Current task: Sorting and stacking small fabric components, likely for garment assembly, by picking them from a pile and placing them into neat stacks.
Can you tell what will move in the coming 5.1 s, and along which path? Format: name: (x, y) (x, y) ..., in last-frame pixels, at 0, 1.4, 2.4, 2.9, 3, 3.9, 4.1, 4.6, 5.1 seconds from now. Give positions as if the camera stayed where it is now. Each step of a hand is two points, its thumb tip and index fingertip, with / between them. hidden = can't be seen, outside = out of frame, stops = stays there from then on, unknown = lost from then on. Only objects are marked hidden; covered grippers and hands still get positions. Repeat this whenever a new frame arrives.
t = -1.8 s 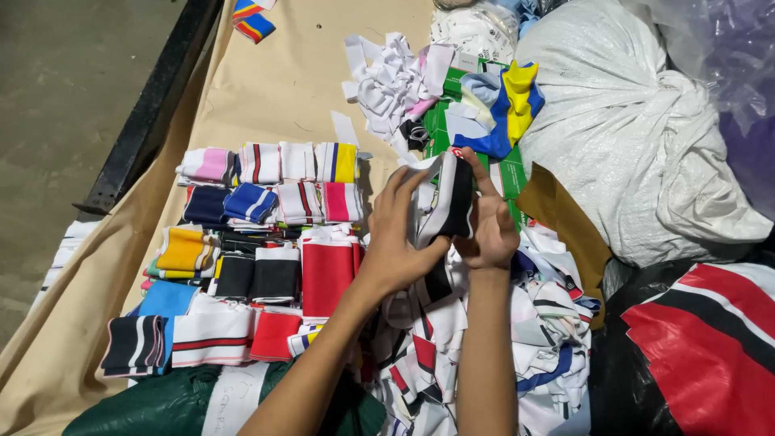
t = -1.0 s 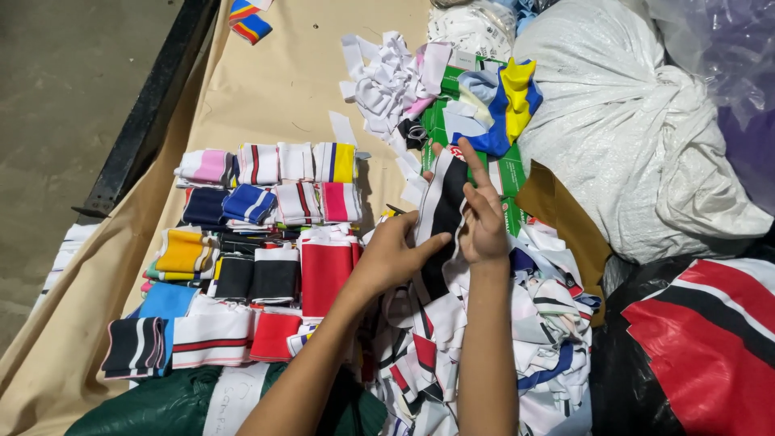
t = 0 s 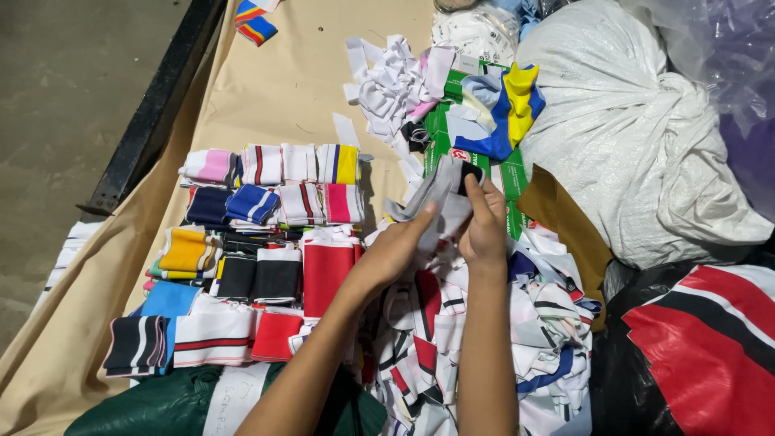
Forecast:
black and white striped fabric strip: (443, 200) (432, 193) (428, 198) (425, 193) (425, 193) (443, 219) (460, 251) (449, 201) (417, 190)
left hand: (442, 205)/(432, 230) (437, 183)/(441, 226) (406, 180)/(418, 203) (417, 229)/(422, 211) (418, 215)/(418, 206) (434, 231)/(451, 207) (453, 298)/(461, 299) (451, 269)/(411, 283) (390, 170)/(379, 163)
right hand: (469, 175)/(459, 169) (460, 182)/(450, 181) (428, 197)/(425, 190) (425, 200)/(421, 185) (422, 200)/(416, 182) (463, 181)/(438, 195) (440, 180)/(413, 187) (470, 178)/(462, 178) (440, 219)/(434, 220)

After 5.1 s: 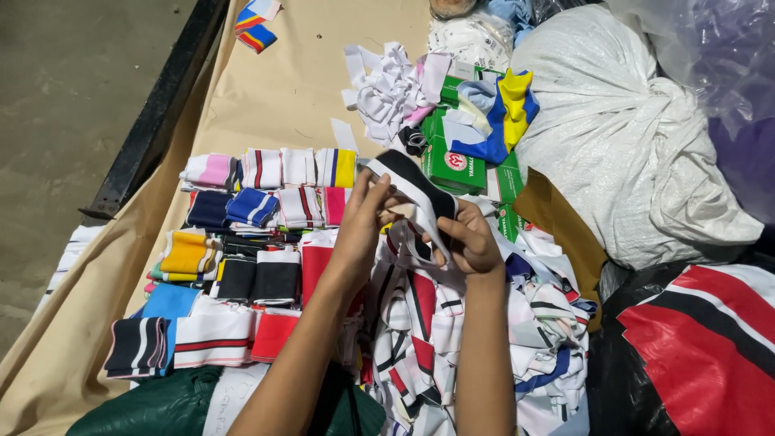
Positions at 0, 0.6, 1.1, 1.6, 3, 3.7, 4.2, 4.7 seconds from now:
black and white striped fabric strip: (414, 194) (389, 179) (381, 197) (425, 218) (370, 218) (382, 215) (412, 227) (424, 234)
left hand: (388, 175)/(377, 168) (368, 175)/(327, 152) (340, 175)/(323, 159) (427, 229)/(444, 214) (292, 174)/(326, 166) (304, 174)/(324, 161) (394, 184)/(410, 171) (416, 196)/(433, 201)
right hand: (438, 222)/(431, 224) (427, 209)/(420, 211) (417, 214)/(416, 213) (446, 186)/(421, 196) (414, 221)/(417, 227) (434, 200)/(433, 212) (428, 220)/(420, 199) (441, 218)/(431, 188)

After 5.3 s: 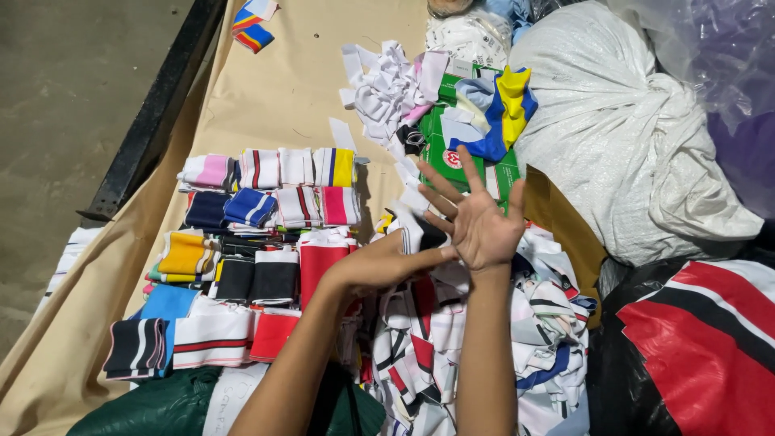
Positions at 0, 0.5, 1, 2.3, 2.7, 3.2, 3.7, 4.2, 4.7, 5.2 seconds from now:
black and white striped fabric strip: (419, 233) (394, 194) (401, 202) (376, 191) (374, 194) (371, 196) (368, 200) (377, 197) (365, 191) (366, 196)
left hand: (463, 243)/(458, 252) (440, 198)/(424, 159) (432, 213)/(422, 174) (369, 170)/(394, 158) (345, 169)/(382, 157) (358, 170)/(375, 157) (332, 170)/(359, 159) (354, 176)/(374, 157) (336, 174)/(361, 159) (332, 173)/(358, 156)
right hand: (523, 182)/(457, 149) (431, 209)/(414, 195) (431, 205)/(421, 215) (422, 208)/(408, 207) (412, 202)/(409, 215) (403, 221)/(401, 227) (403, 225)/(401, 235) (401, 218)/(399, 232) (409, 219)/(388, 216) (416, 199)/(401, 199)

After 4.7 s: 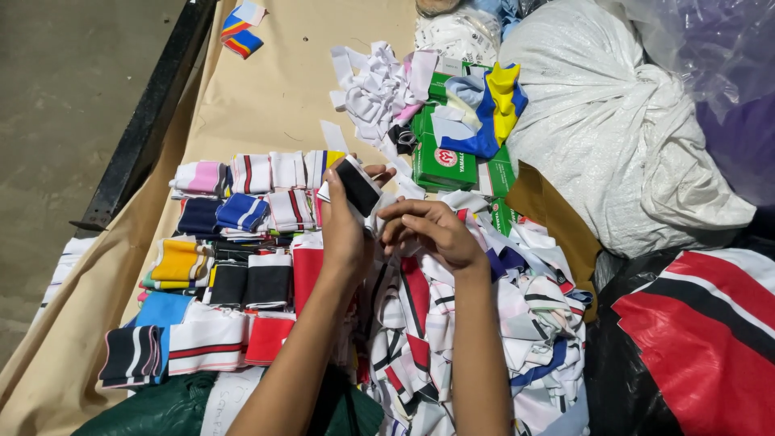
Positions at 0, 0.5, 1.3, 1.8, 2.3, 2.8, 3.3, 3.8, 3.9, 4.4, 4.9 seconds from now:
black and white striped fabric strip: (357, 191) (359, 197) (357, 195) (362, 197) (375, 203) (400, 194) (409, 199) (399, 204) (387, 203) (372, 205) (398, 207)
left hand: (327, 176)/(353, 160) (323, 175)/(350, 157) (329, 174)/(352, 160) (336, 179)/(367, 169) (356, 177)/(368, 180) (417, 201)/(385, 169) (414, 212)/(404, 213) (371, 174)/(400, 202) (380, 182)/(387, 205) (361, 191)/(364, 188) (384, 185)/(402, 175)
right hand: (402, 219)/(381, 216) (410, 198)/(395, 199) (390, 221)/(387, 207) (382, 220)/(380, 204) (387, 217)/(392, 208) (419, 189)/(416, 185) (421, 188)/(418, 182) (405, 210)/(407, 195) (395, 221)/(396, 203) (392, 234)/(382, 226) (399, 213)/(401, 202)

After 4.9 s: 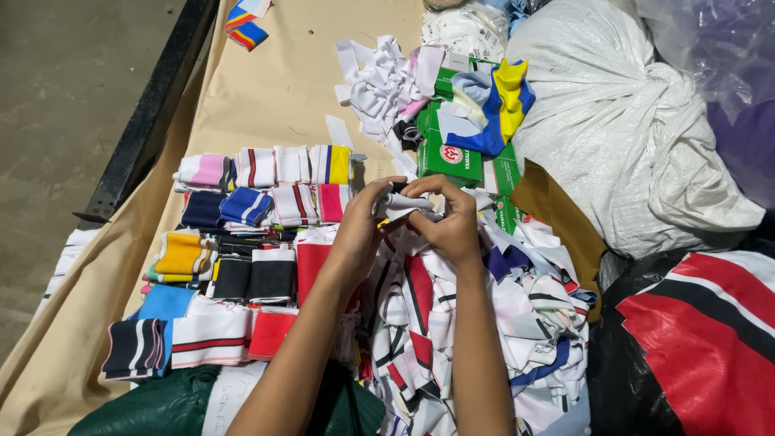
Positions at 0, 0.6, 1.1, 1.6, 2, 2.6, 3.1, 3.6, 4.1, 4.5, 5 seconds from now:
black and white striped fabric strip: (403, 203) (403, 197) (398, 197) (382, 192) (399, 196) (399, 197) (420, 185) (384, 169) (322, 194) (242, 273) (229, 267)
left hand: (390, 181)/(407, 171) (399, 211)/(409, 190) (398, 213)/(386, 175) (366, 176)/(383, 183) (394, 182)/(404, 184) (398, 194)/(396, 188) (394, 185)/(391, 183) (362, 179)/(369, 180) (346, 177)/(352, 183) (363, 184)/(371, 205) (358, 179)/(372, 202)
right hand: (404, 209)/(407, 198) (403, 203)/(409, 181) (403, 200)/(405, 183) (390, 219)/(390, 208) (407, 192)/(406, 196) (402, 196)/(404, 185) (431, 176)/(429, 173) (385, 166)/(390, 157) (322, 184)/(312, 180) (206, 261)/(201, 262) (184, 280)/(180, 253)

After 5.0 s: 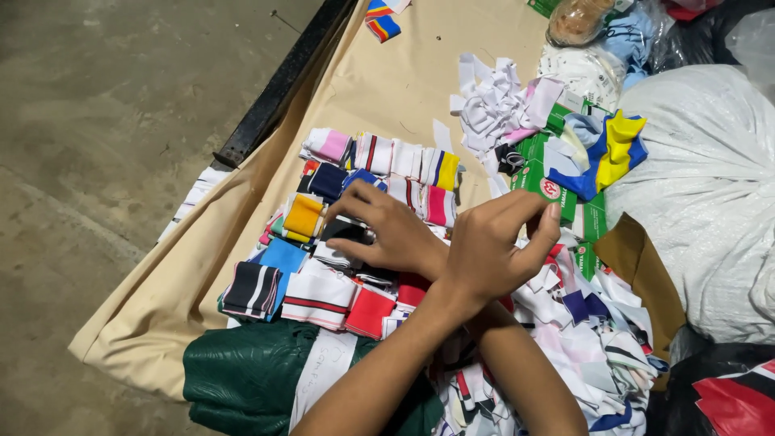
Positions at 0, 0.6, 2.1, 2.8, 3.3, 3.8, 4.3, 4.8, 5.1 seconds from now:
bunch of white fabric strips with red stripes: hidden hidden (532, 297) (541, 296) (548, 295) (562, 317) (554, 283) stops
left hand: (555, 205)/(549, 226) (539, 201)/(549, 211) (526, 292)/(511, 282) (556, 302)/(520, 286) (551, 275)/(542, 253) (566, 283)/(563, 263) (555, 262)/(546, 271) (560, 248)/(552, 253) (550, 283)/(546, 253)
right hand: (327, 244)/(326, 218) (455, 278)/(454, 265) (547, 304)/(539, 298) (558, 297)/(551, 292) (546, 299)/(553, 293) (577, 333)/(569, 321) (576, 315)/(577, 302) (569, 308)/(564, 299) (542, 313)/(551, 310)

